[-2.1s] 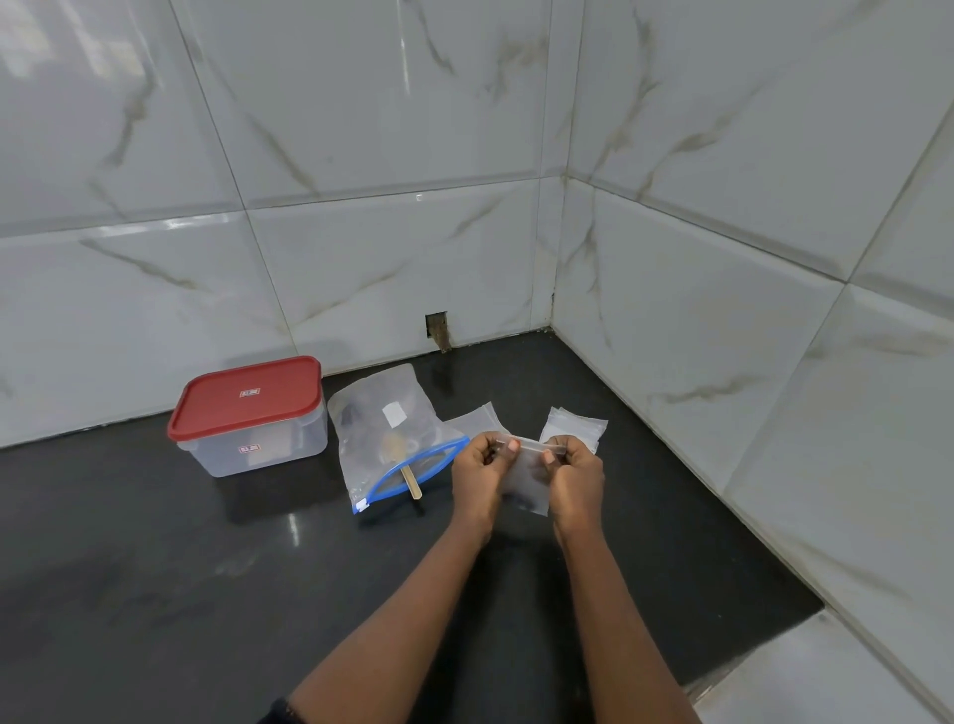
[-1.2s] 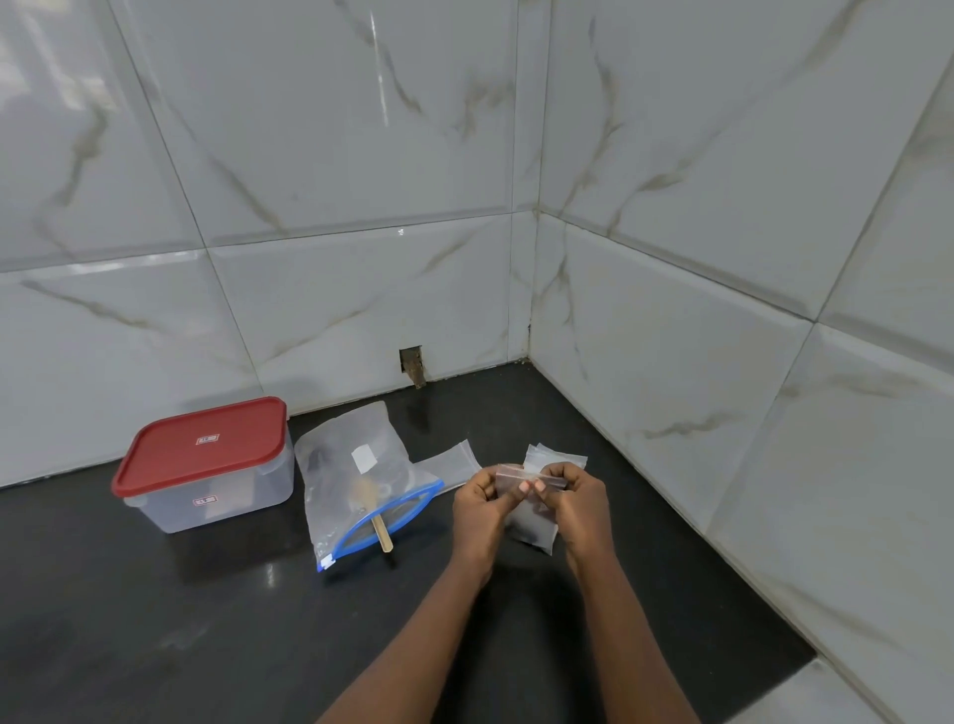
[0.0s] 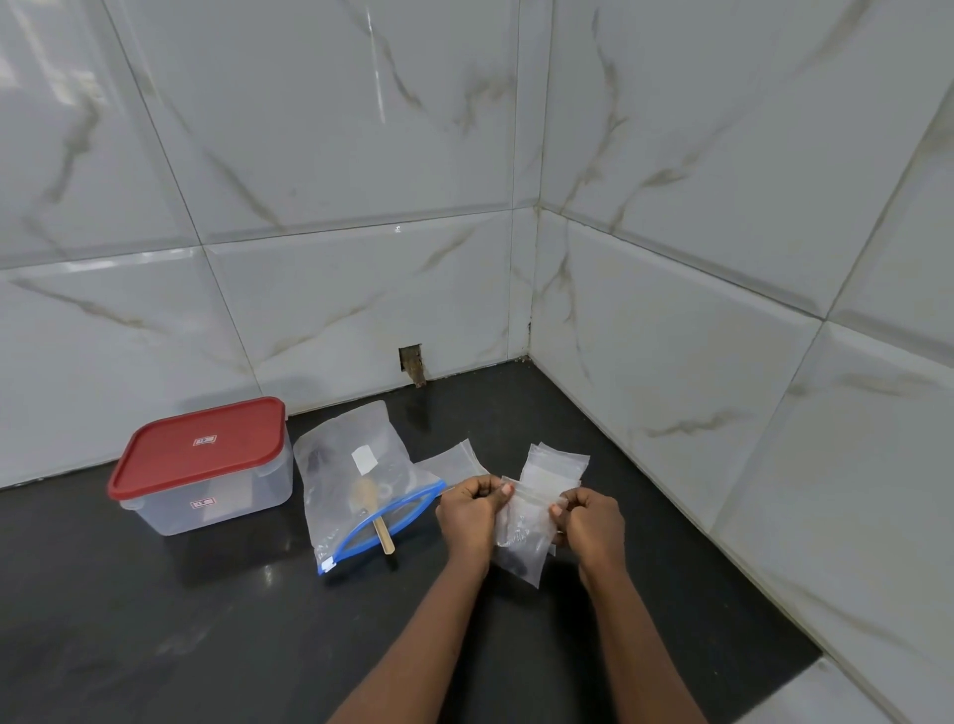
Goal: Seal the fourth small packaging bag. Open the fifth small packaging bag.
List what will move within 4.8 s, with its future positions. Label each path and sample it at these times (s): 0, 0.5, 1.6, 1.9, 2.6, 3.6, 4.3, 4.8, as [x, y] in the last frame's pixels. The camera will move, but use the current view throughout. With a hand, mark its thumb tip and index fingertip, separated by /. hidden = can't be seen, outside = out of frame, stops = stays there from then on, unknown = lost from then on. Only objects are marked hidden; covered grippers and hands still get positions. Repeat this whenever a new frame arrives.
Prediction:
small clear zip bag: [450, 464] [450, 464] [457, 458] [456, 459] [487, 412] [485, 434] [484, 441] [477, 428]
left hand: [507, 489]/[508, 485] [512, 486]/[521, 490] [439, 430]/[446, 416] [437, 432]/[442, 418] [473, 423]/[477, 421] [476, 441]/[486, 451] [472, 436]/[478, 439] [472, 423]/[474, 431]
right hand: [560, 514]/[552, 511] [563, 523]/[560, 518] [468, 463]/[483, 455] [483, 466]/[485, 454] [477, 438]/[482, 425] [475, 466]/[484, 440] [484, 436]/[483, 427] [482, 433]/[475, 423]

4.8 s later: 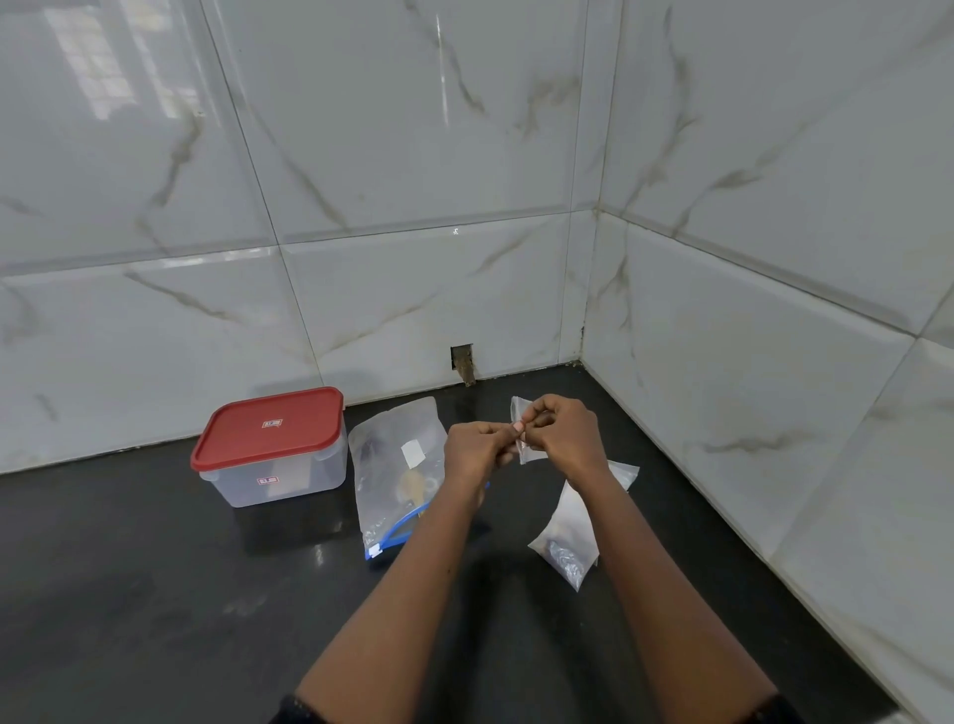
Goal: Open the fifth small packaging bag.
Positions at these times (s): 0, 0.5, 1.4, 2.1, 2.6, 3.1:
small clear zip bag: [523, 430] [518, 438] [521, 452] [520, 454] [503, 453] [464, 430]
left hand: [519, 424]/[521, 433] [515, 428]/[516, 438] [518, 432]/[525, 418] [541, 481]/[527, 429] [531, 483]/[513, 435] [493, 449]/[472, 404]
right hand: [528, 435]/[522, 425] [523, 436]/[527, 436] [539, 438]/[523, 422] [521, 475]/[507, 461] [494, 452]/[488, 440] [507, 439]/[493, 431]

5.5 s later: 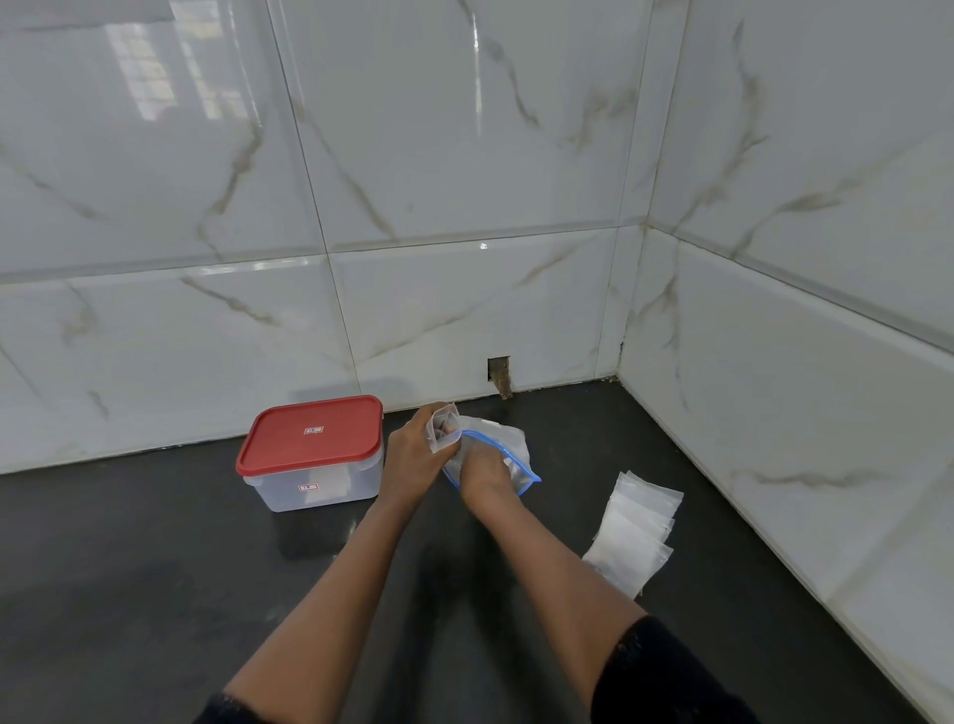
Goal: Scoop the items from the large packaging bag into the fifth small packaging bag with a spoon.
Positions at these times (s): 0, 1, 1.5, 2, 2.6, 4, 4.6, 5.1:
small clear zip bag: [443, 428] [434, 423] [425, 418] [407, 420] [402, 423] [413, 422] [385, 409] [398, 413]
large clear bag with blue zipper: [493, 449] [488, 444] [475, 444] [461, 444] [456, 447] [465, 450] [436, 446] [447, 448]
left hand: [458, 432]/[447, 404] [445, 436]/[434, 400] [434, 429]/[428, 396] [420, 432]/[407, 399] [411, 435]/[403, 411] [427, 438]/[414, 407] [402, 426]/[388, 394] [412, 429]/[397, 397]
right hand: [471, 459]/[468, 455] [488, 453]/[484, 453] [469, 438]/[473, 442] [435, 433]/[444, 438] [428, 475]/[421, 463] [451, 449]/[452, 451] [417, 439]/[425, 450] [424, 434]/[426, 443]

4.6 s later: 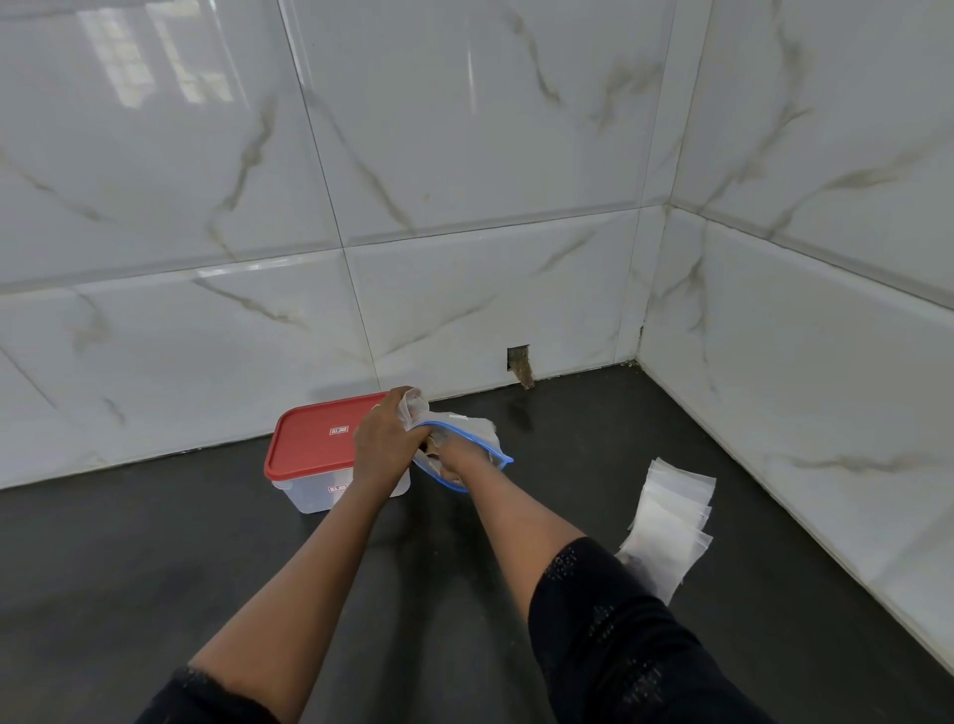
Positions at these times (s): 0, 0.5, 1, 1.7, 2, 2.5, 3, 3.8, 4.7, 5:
small clear zip bag: [413, 408] [427, 411] [440, 414] [465, 425] [471, 426] [472, 433] [466, 421] [446, 422] [420, 415] [416, 417]
large clear bag with blue zipper: [465, 442] [476, 444] [494, 437] [514, 448] [519, 447] [515, 452] [517, 446] [504, 439] [477, 439] [471, 442]
wooden spoon: hidden hidden hidden [533, 462] [556, 454] [500, 422] [517, 412] hidden hidden hidden
left hand: [432, 423]/[415, 391] [443, 427]/[424, 394] [468, 431]/[434, 393] [492, 444]/[454, 408] [496, 449]/[462, 409] [501, 458]/[466, 412] [490, 434]/[457, 406] [467, 433]/[447, 409] [440, 427]/[425, 405] [436, 428]/[421, 411]
right hand: [447, 436]/[454, 446] [453, 430]/[454, 438] [499, 444]/[487, 440] [580, 456]/[562, 462] [615, 439]/[591, 447] [538, 406]/[524, 395] [565, 389]/[543, 381] [486, 452]/[484, 448] [458, 422]/[471, 428] [442, 457]/[440, 458]

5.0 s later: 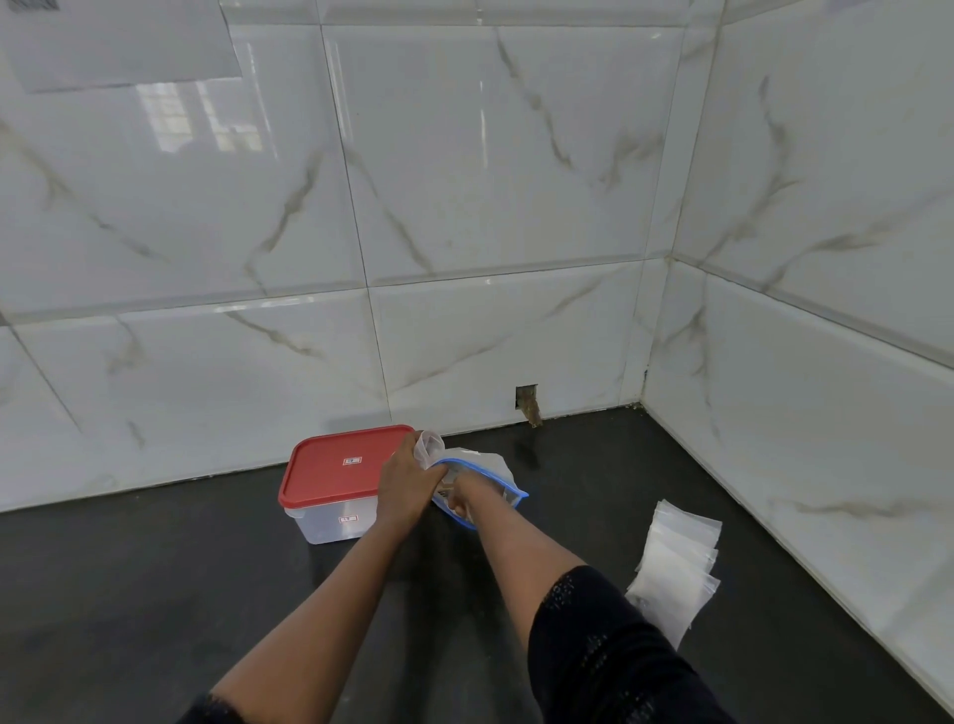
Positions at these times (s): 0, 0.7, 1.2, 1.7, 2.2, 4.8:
small clear zip bag: [429, 449] [456, 449] [470, 453] [480, 458] [470, 461] [420, 456]
large clear bag with blue zipper: [481, 476] [504, 473] [513, 474] [519, 483] [509, 483] [479, 476]
wooden spoon: hidden hidden [524, 494] [545, 451] [499, 450] hidden
left hand: [448, 460]/[434, 443] [468, 463]/[450, 439] [489, 464]/[461, 441] [506, 474]/[471, 440] [497, 475]/[460, 444] [443, 460]/[411, 437]
right hand: [452, 490]/[450, 491] [504, 475]/[492, 463] [567, 491]/[556, 488] [603, 447]/[583, 450] [540, 437]/[522, 431] [460, 471]/[461, 473]

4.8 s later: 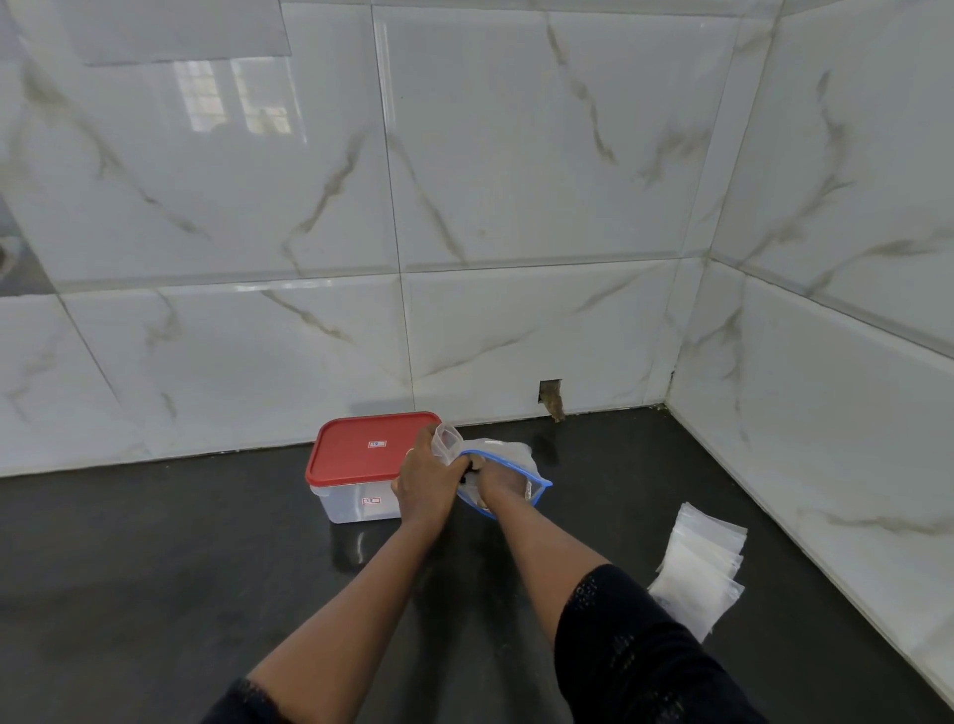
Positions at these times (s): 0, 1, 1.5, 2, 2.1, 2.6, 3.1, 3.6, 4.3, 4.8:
small clear zip bag: [446, 443] [475, 446] [497, 443] [507, 449] [509, 451] [507, 461] [507, 456] [503, 454] [485, 453] [460, 445]
large clear bag with blue zipper: [502, 467] [530, 470] [541, 464] [539, 466] [540, 468] [541, 482] [539, 479] [541, 471] [529, 465] [514, 463]
wooden spoon: hidden hidden [541, 482] [587, 486] [590, 482] [544, 448] [541, 445] [566, 482] [519, 475] hidden
left hand: [469, 448]/[437, 424] [491, 454]/[468, 432] [513, 455]/[485, 435] [527, 465]/[493, 441] [527, 468]/[493, 438] [528, 477]/[494, 442] [526, 471]/[489, 439] [523, 467]/[488, 440] [501, 463]/[475, 437] [478, 454]/[454, 433]

